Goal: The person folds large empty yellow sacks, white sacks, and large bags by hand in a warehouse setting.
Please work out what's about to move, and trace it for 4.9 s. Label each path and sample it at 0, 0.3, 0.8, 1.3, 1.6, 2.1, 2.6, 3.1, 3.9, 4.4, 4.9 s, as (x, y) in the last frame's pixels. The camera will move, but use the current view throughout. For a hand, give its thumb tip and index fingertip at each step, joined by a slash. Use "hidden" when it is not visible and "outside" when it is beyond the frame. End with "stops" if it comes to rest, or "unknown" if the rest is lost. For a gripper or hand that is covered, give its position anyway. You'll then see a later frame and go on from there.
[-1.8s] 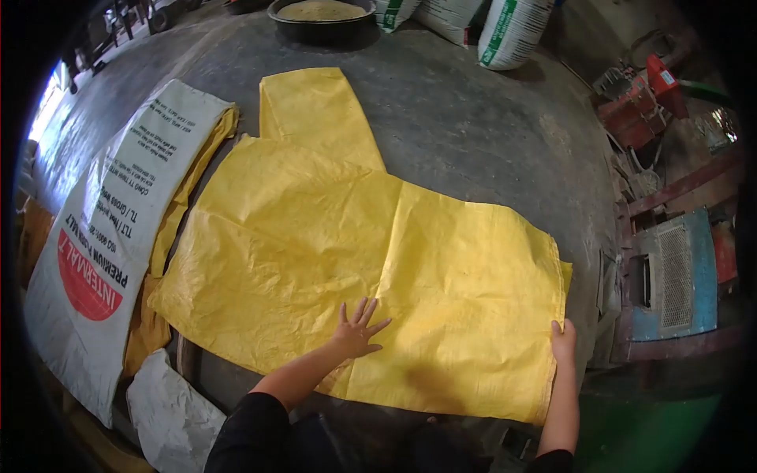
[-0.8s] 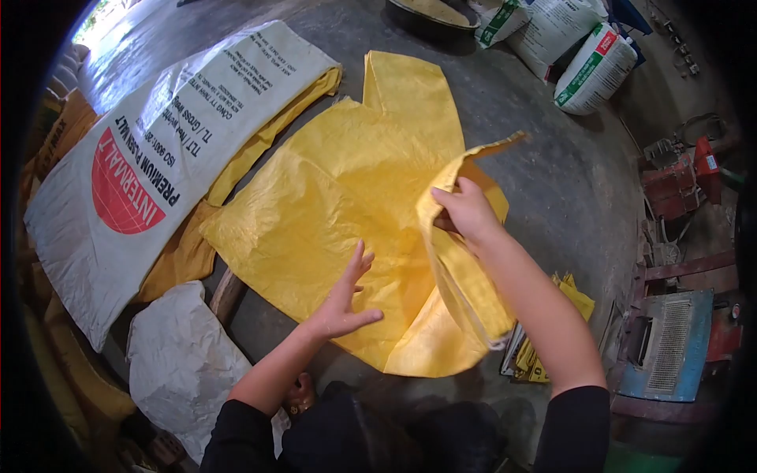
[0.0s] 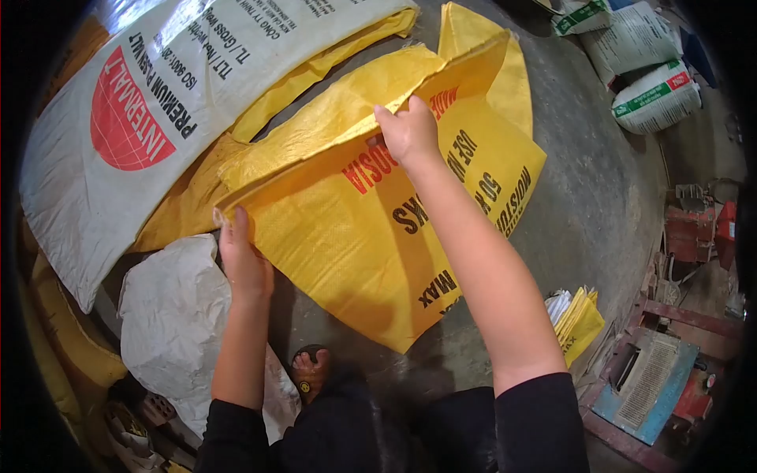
yellow woven urea sack: (384, 201) (361, 189) (372, 179) (405, 187) (421, 196) (431, 214) (440, 214) (449, 213) (466, 233) (458, 240) (469, 233)
left hand: (234, 205)/(242, 194) (224, 198)/(231, 202) (225, 157)/(222, 161) (254, 172)/(234, 161) (259, 181)/(253, 169) (446, 320)/(465, 288) (401, 254)/(407, 216) (433, 273)/(446, 240) (392, 196)/(390, 160) (460, 253)/(469, 224) (457, 252)/(467, 224)
right hand: (376, 109)/(389, 108) (333, 115)/(356, 105) (383, 173)/(399, 145) (468, 276)/(476, 281) (473, 282)/(468, 282) (484, 300)/(477, 298) (491, 302)/(486, 300) (515, 287)/(512, 291) (525, 297)/(519, 300) (512, 303)/(516, 302) (534, 240)/(548, 234)

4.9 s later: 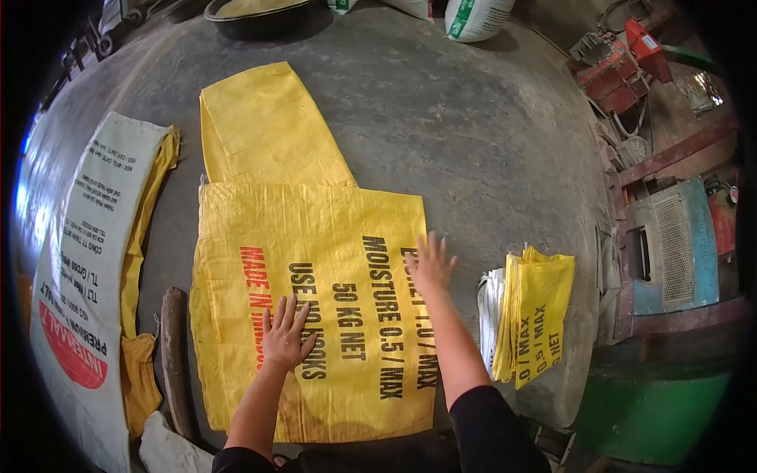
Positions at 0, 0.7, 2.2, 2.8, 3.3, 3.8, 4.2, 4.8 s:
yellow woven urea sack: (317, 310) (315, 318) (309, 334) (299, 355) (305, 419) (326, 400) (349, 307) (346, 291)
left hand: (314, 336)/(305, 305) (312, 334)/(299, 303) (235, 424)/(214, 415) (209, 422)/(208, 411) (144, 429)/(119, 395) (123, 349)/(120, 329) (196, 219)/(188, 229) (345, 287)/(321, 243)
right hand: (408, 256)/(423, 236) (426, 308)/(448, 293) (435, 416)/(423, 408) (465, 407)/(457, 392) (483, 459)/(479, 450) (520, 359)/(517, 365) (490, 264)/(488, 269) (459, 260)/(461, 261)

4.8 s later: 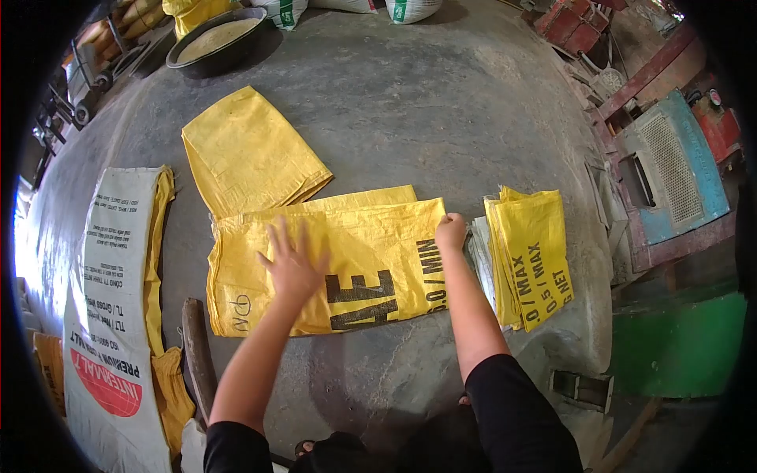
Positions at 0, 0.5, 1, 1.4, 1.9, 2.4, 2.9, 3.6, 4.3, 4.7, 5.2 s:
yellow woven urea sack: (334, 263) (333, 263) (325, 270) (315, 275) (311, 278) (314, 279) (324, 284) (270, 300) (280, 297) (293, 294) (289, 295)
right hand: (437, 215)/(441, 217) (363, 283)/(360, 256) (438, 282)/(457, 264) (401, 309)/(404, 279) (432, 293)/(441, 299) (430, 290)/(431, 289) (448, 285)/(442, 275) (294, 352)/(286, 320) (315, 349)/(295, 321) (339, 339)/(328, 315) unknown

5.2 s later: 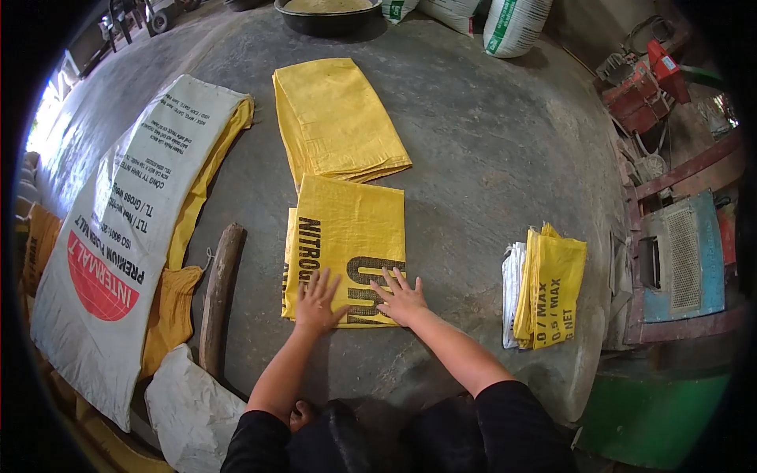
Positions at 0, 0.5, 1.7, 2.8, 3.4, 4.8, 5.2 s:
yellow woven urea sack: (348, 251) (348, 253) (634, 308) (585, 293) (575, 292) (547, 366) (547, 366)
plain white crumpled sack: (189, 408) (189, 408) (189, 408) (189, 408) (189, 408) (151, 394) (220, 350)
left hand: (348, 306)/(337, 276) (296, 289)/(277, 272) (530, 313)/(519, 305) (514, 322)/(497, 321) (378, 259)/(358, 249) (161, 270)/(162, 249) (433, 290)/(428, 250)

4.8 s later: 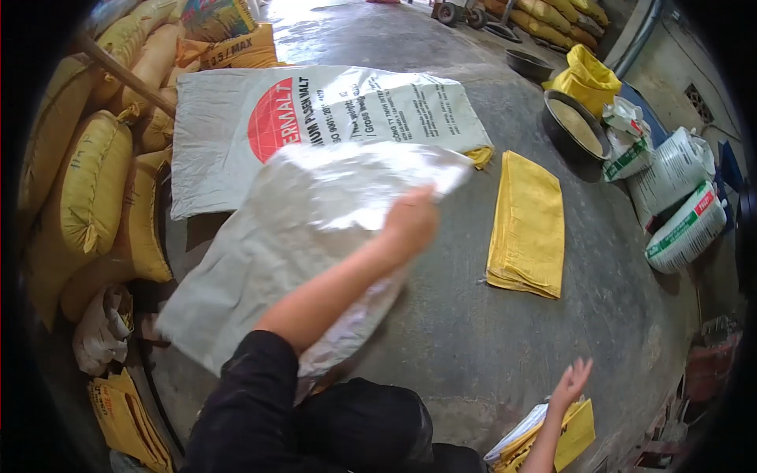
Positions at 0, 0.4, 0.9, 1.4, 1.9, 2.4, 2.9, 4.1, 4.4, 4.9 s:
plain white crumpled sack: (302, 242) (411, 281) (424, 296) (482, 325) (485, 352) (477, 345) (476, 346) (487, 388) stops
left hand: (422, 203)/(430, 193) (527, 366)/(542, 344) (392, 261)/(390, 227) (422, 254)/(425, 224) (441, 287)/(451, 260) (471, 316)/(491, 294) (485, 293)/(480, 272) (623, 253)/(630, 312) (648, 274)/(641, 330) (698, 352)/(665, 393)
right hand: (570, 370)/(589, 360) (572, 340)/(565, 331) (534, 364)/(535, 361) (590, 414)/(591, 411) (556, 450)/(578, 452) (487, 328)/(501, 309) (512, 346)/(528, 337) (534, 397)/(547, 391) (539, 406)/(554, 400) (561, 455)/(580, 459)

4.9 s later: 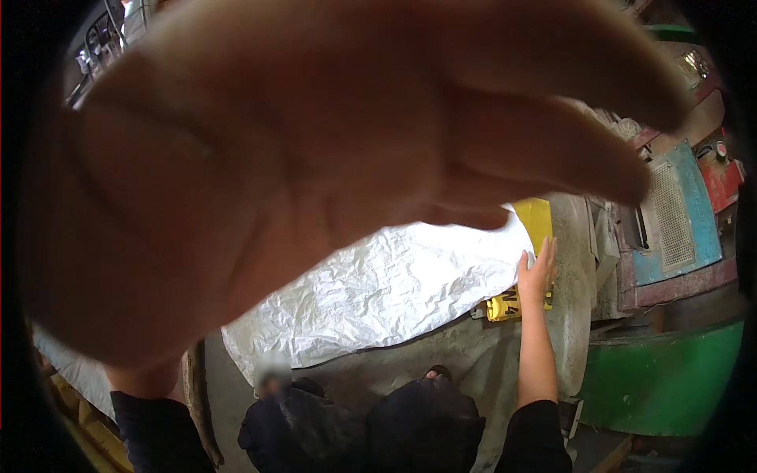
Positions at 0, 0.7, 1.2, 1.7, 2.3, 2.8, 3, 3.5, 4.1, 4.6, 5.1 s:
plain white crumpled sack: (378, 278) (381, 264) (382, 260) (384, 263) (381, 262) (378, 265) (363, 258) (332, 248) (298, 232) (290, 271) (289, 273)
left hand: outside/(443, 79) (180, 275)/(166, 258) (253, 290)/(250, 273) (277, 299)/(277, 279) (296, 311)/(297, 287) (280, 305)/(272, 276) (303, 322)/(297, 289) (304, 301)/(302, 273) (193, 214)/(217, 209) (209, 281)/(211, 279) (210, 266)/(197, 256)
right hand: (525, 253)/(547, 237) (527, 267)/(549, 255) (524, 273)/(548, 264) (525, 268)/(549, 263) (527, 258)/(526, 264) (529, 249)/(523, 248) (525, 238)/(523, 235) (391, 219)/(390, 195) (238, 338)/(211, 326) (263, 270)/(253, 246) (294, 264)/(289, 237)

